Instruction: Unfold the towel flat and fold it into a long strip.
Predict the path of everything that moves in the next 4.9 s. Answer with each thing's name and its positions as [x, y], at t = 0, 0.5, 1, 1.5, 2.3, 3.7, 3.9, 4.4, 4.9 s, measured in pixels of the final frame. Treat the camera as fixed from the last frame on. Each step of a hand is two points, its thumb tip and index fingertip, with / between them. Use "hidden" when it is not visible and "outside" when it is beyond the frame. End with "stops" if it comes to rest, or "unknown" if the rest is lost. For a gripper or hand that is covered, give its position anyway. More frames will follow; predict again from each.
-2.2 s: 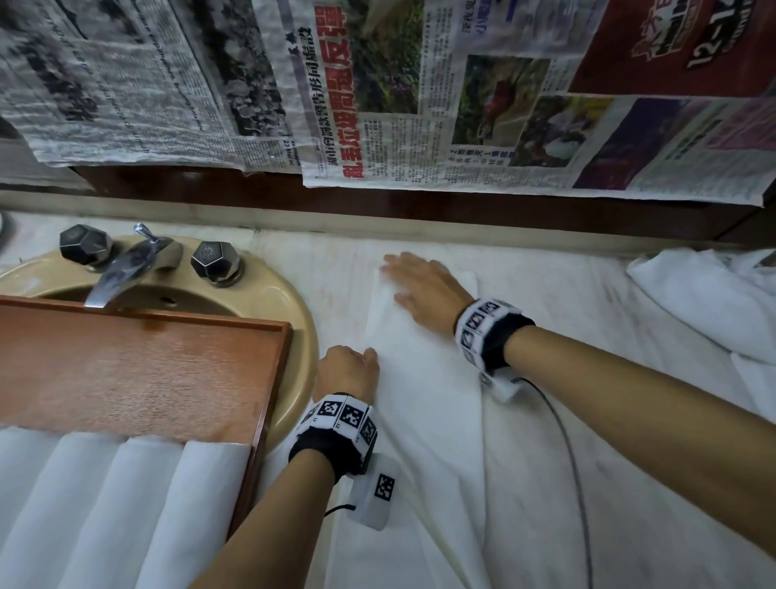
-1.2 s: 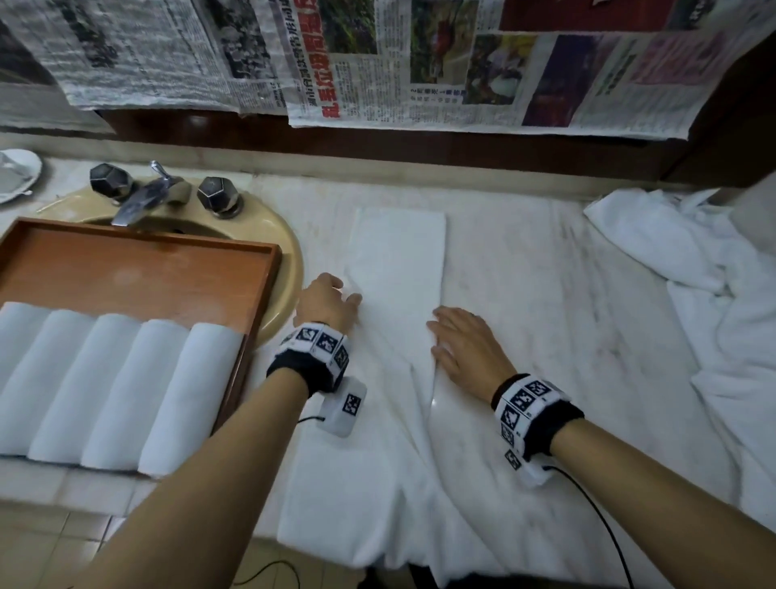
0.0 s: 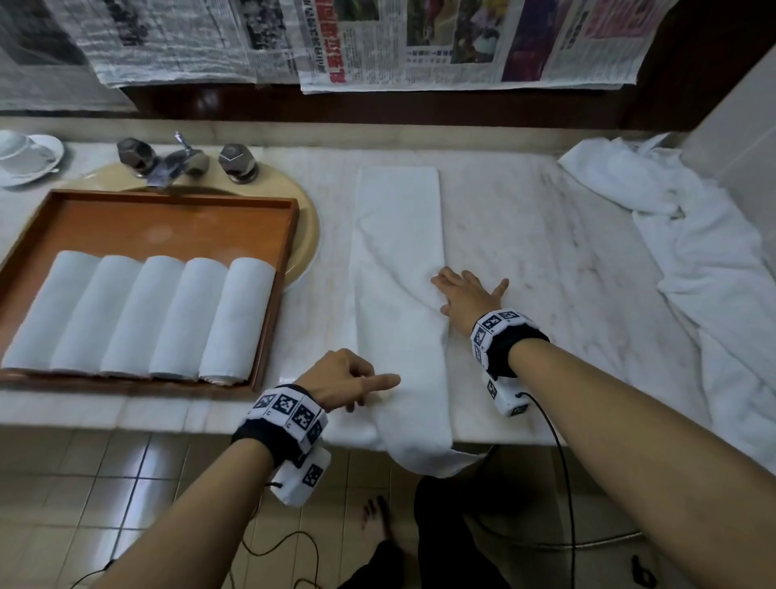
white towel: [403, 318] [399, 315] [401, 314] [395, 316] [395, 322] [393, 309] [392, 304] [385, 309] [397, 316]
left hand: [395, 379]/[369, 399] [365, 423]/[354, 379] [364, 429]/[357, 426] [359, 444]/[361, 428] [332, 433]/[325, 446] [335, 398]/[327, 405] [335, 379]/[331, 389] [354, 336]/[334, 315] [379, 279]/[360, 263]
right hand: [450, 305]/[434, 280] [454, 307]/[434, 281] [453, 307]/[433, 283] [382, 377]/[341, 371] [352, 356]/[348, 365] [346, 335]/[340, 344] [351, 321]/[340, 329] [386, 326]/[393, 290] [418, 297]/[413, 279]

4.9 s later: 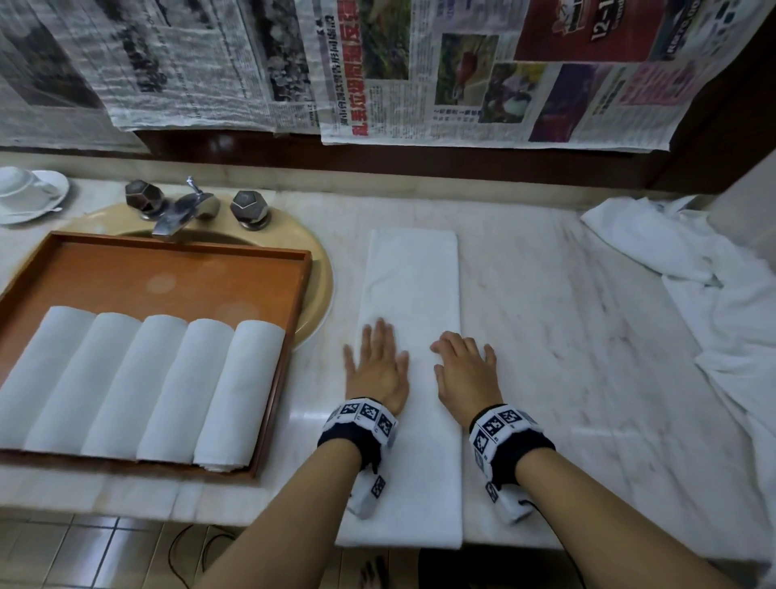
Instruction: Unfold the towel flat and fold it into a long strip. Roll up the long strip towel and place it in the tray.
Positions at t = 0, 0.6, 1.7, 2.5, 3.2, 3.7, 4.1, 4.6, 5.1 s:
white towel: [415, 383] [416, 375] [429, 340] [430, 366] stops
left hand: [397, 344]/[376, 322] [418, 294]/[400, 274] [415, 248]/[413, 219] [349, 372]/[332, 342] [376, 420]/[374, 380] [378, 365]/[380, 332] [386, 395]/[387, 358] [353, 421]/[344, 383] [372, 433]/[356, 393]
right hand: [438, 364]/[432, 342] [439, 339]/[445, 301] [461, 256]/[466, 232] [502, 393]/[527, 366] [461, 439]/[473, 394] [463, 379]/[471, 342] [455, 407]/[463, 367] [469, 428]/[494, 393] [472, 436]/[500, 402]

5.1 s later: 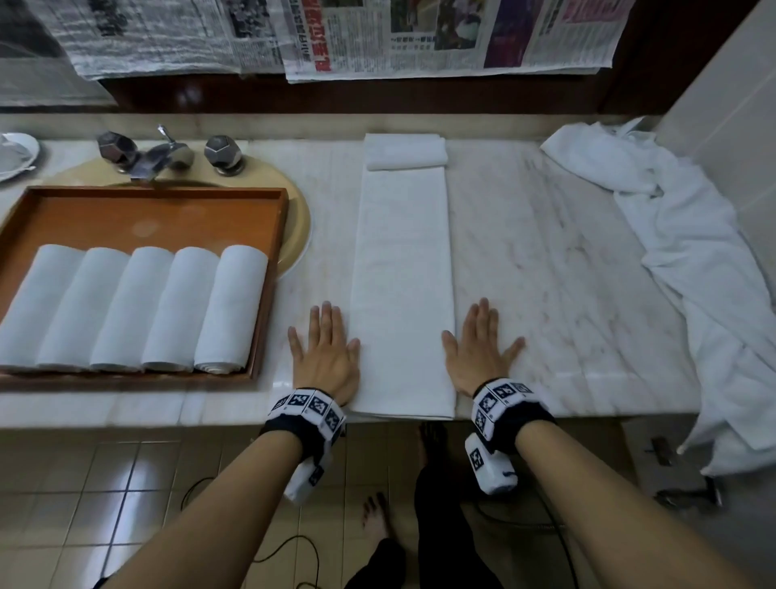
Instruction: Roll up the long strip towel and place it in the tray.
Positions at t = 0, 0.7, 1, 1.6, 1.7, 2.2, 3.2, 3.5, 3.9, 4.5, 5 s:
left hand: [354, 339]/[338, 308] [366, 253]/[340, 239] [389, 232]/[366, 217] [374, 220]/[357, 196] [399, 271]/[397, 242] [368, 318]/[356, 290] [382, 415]/[378, 406] [367, 403]/[370, 398] [362, 389]/[365, 388] [374, 389]/[377, 387] [372, 390]/[372, 386]
right hand: [445, 335]/[469, 307] [449, 276]/[468, 250] [432, 255]/[435, 226] [431, 253]/[437, 222] [419, 281]/[421, 248] [439, 325]/[450, 293] [432, 416]/[428, 406] [454, 404]/[444, 400] [462, 392]/[456, 391] [448, 397]/[445, 399] [449, 408]/[445, 401]

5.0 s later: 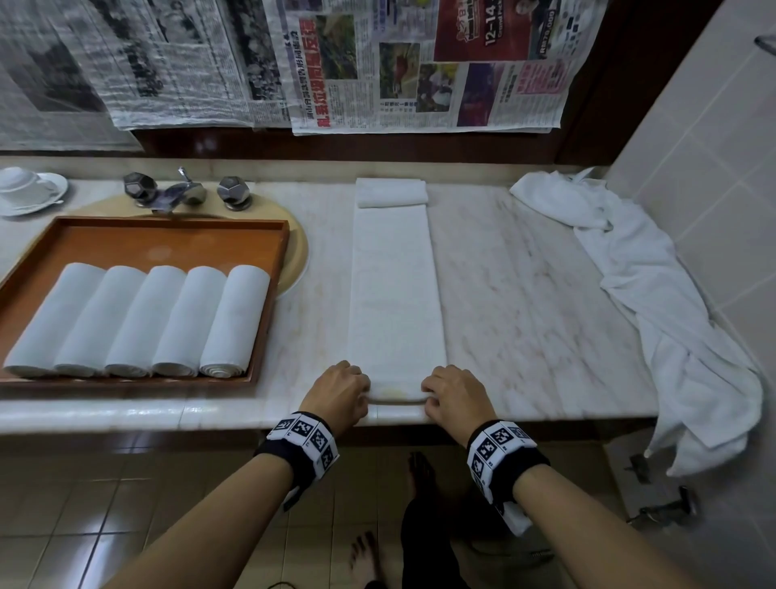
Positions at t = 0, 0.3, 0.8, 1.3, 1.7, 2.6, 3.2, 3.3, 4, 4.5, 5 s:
left hand: [362, 394]/[361, 393] [360, 388]/[361, 387] [361, 372]/[365, 372] [370, 387]/[370, 375] [368, 373]/[368, 363] [373, 367]/[377, 366] [372, 370]/[372, 366] [373, 370]/[378, 362] [385, 374]/[382, 360] [368, 369]/[382, 358] [372, 366]/[380, 367]
right hand: [432, 412]/[428, 404] [434, 386]/[423, 382] [440, 375]/[432, 377] [422, 407]/[425, 394] [427, 376]/[423, 370] [421, 396]/[423, 386] [434, 368]/[417, 360] [429, 372]/[418, 363] [418, 394]/[413, 371] [424, 367]/[409, 359] [419, 399]/[406, 372]

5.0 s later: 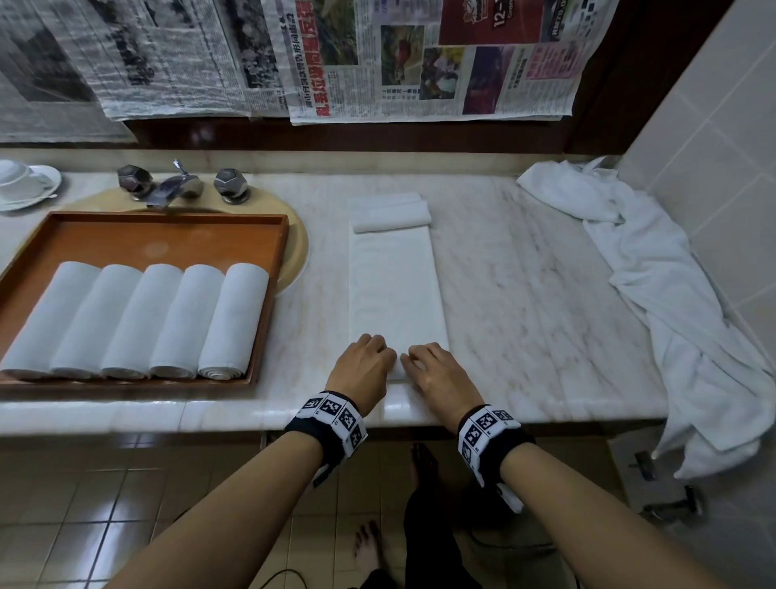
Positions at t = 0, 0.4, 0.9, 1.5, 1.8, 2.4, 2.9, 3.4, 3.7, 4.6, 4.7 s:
white towel: [395, 289] [396, 292] [397, 298] [396, 294] [396, 296] [399, 299] [399, 303] [402, 308] [403, 306] [399, 321] [401, 318]
left hand: [374, 368]/[382, 368] [364, 408]/[382, 388] [380, 389]/[391, 371] [385, 383]/[394, 359] [381, 376]/[392, 359] [382, 354]/[396, 346] [380, 375]/[397, 352] [379, 384]/[398, 352] [381, 371]/[399, 342] [381, 383]/[399, 351] [385, 369]/[401, 344]
right hand: [422, 401]/[409, 373] [417, 367]/[404, 359] [417, 365]/[403, 362] [423, 366]/[401, 347] [426, 373]/[408, 359] [422, 380]/[412, 353] [427, 377]/[415, 358] [426, 364]/[409, 339] [429, 358]/[410, 338] [424, 365]/[417, 346] [434, 369]/[418, 345]

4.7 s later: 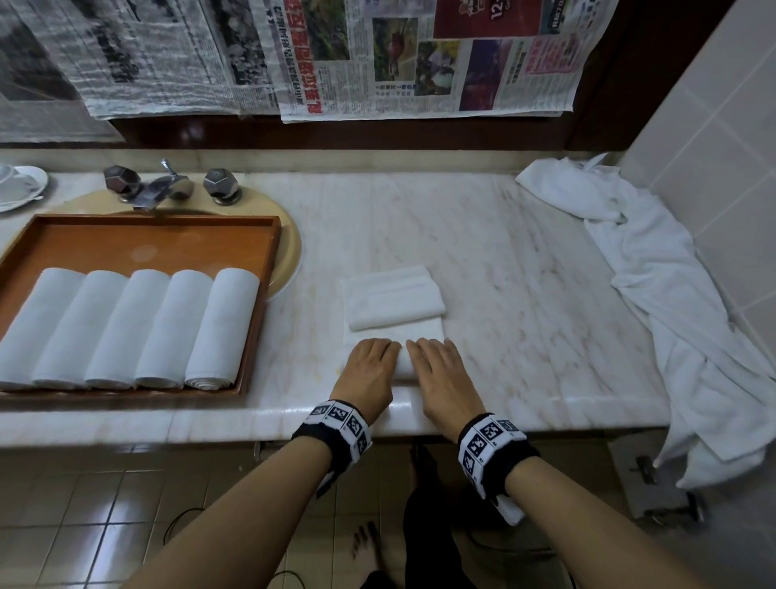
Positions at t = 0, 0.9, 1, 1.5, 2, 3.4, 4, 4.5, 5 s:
white towel: [395, 324] [397, 320] [397, 322] [386, 306] [387, 316] [379, 323] [380, 328] [384, 320] [381, 312]
left hand: [379, 377]/[395, 351] [397, 365]/[398, 337] [400, 375]/[398, 342] [399, 361]/[392, 344] [377, 382]/[387, 352] [371, 343]/[381, 332] [365, 386]/[370, 332] [369, 353]/[370, 316] [385, 338]/[368, 295]
right hand: [429, 377]/[413, 352] [430, 296]/[428, 289] [424, 286]/[423, 291] [417, 315]/[410, 310] [409, 352]/[398, 345] [403, 371]/[397, 341] [396, 335]/[385, 320] [403, 361]/[391, 300] [386, 336]/[389, 297]

